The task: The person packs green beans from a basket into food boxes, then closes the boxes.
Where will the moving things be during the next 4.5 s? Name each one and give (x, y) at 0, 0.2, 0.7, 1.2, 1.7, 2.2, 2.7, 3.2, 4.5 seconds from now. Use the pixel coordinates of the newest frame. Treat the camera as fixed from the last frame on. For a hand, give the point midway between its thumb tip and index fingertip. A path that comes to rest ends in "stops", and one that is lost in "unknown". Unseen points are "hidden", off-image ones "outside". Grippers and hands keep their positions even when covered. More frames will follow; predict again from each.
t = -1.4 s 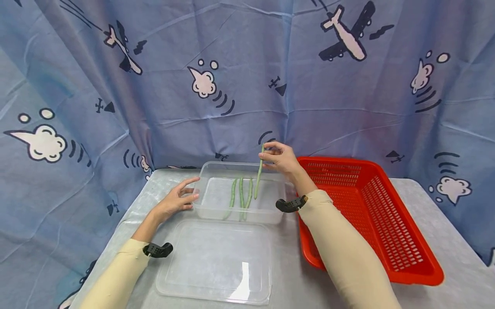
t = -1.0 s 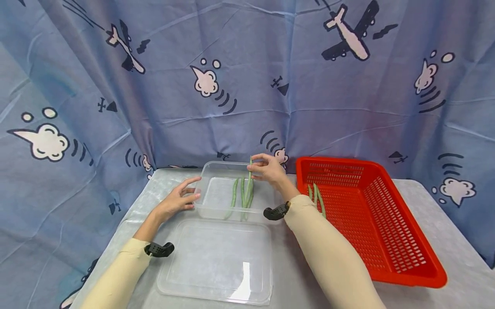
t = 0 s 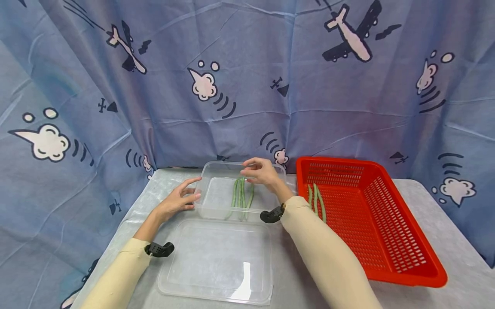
right hand: (251, 169) (257, 163) (292, 151) (321, 160) (328, 182) (328, 192) (325, 195) (325, 195) (330, 191)

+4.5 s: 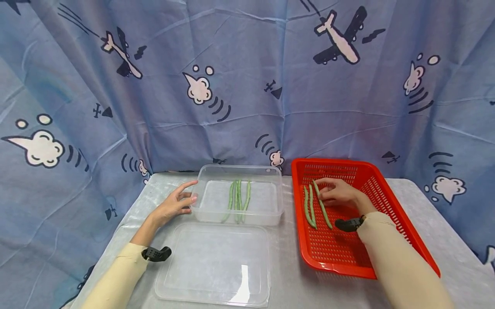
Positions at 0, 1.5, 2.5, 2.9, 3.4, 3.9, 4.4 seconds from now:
green bean: (322, 205) (315, 179) (284, 165) (259, 172) (241, 184) (236, 194) (236, 195)
right hand: (325, 190) (325, 166) (294, 151) (269, 157) (250, 170) (242, 179) (257, 161)

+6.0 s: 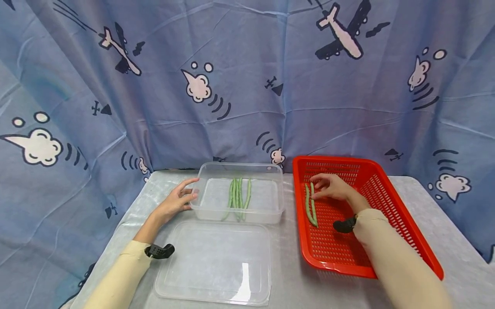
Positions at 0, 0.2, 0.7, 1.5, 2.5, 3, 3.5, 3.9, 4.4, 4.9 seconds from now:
green bean: (312, 203) (313, 203) (313, 200) (319, 183) (296, 165) (269, 170) (243, 180) (236, 186) (236, 193) (236, 193)
right hand: (320, 189) (320, 190) (322, 186) (330, 163) (308, 144) (280, 149) (254, 161) (245, 168) (246, 167) (265, 154)

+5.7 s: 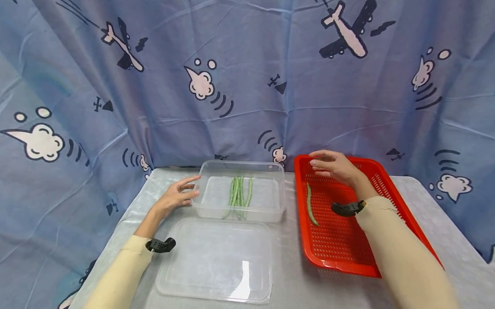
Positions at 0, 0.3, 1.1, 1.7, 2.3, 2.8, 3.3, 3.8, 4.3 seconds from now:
green bean: (309, 204) (309, 204) (309, 204) (311, 205) (313, 207) (314, 207) (317, 207) (318, 205) (318, 200)
right hand: (318, 160) (320, 178) (316, 190) (315, 192) (315, 193) (315, 192) (317, 196) (320, 190) (319, 183)

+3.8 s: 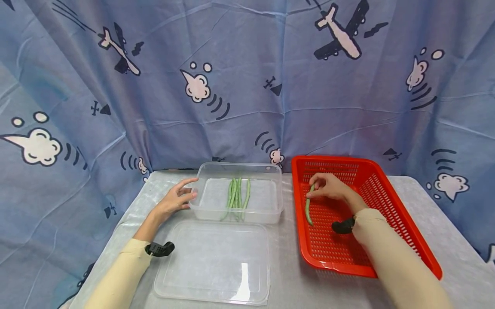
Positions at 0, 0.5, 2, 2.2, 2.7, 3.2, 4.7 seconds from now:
green bean: (308, 204) (307, 198) (313, 169) (310, 164) (285, 159) (259, 166) (233, 187)
right hand: (317, 191) (317, 184) (327, 151) (323, 146) (298, 143) (271, 149) (248, 169)

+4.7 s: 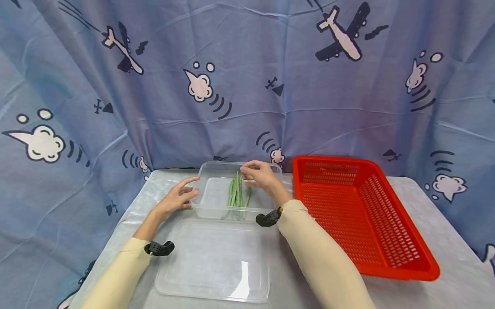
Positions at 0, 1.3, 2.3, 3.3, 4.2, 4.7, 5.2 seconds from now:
left hand: (207, 184) (206, 184) (199, 202) (194, 220) (192, 228) stops
right hand: (249, 168) (223, 188) (236, 224) (268, 230) (270, 235) stops

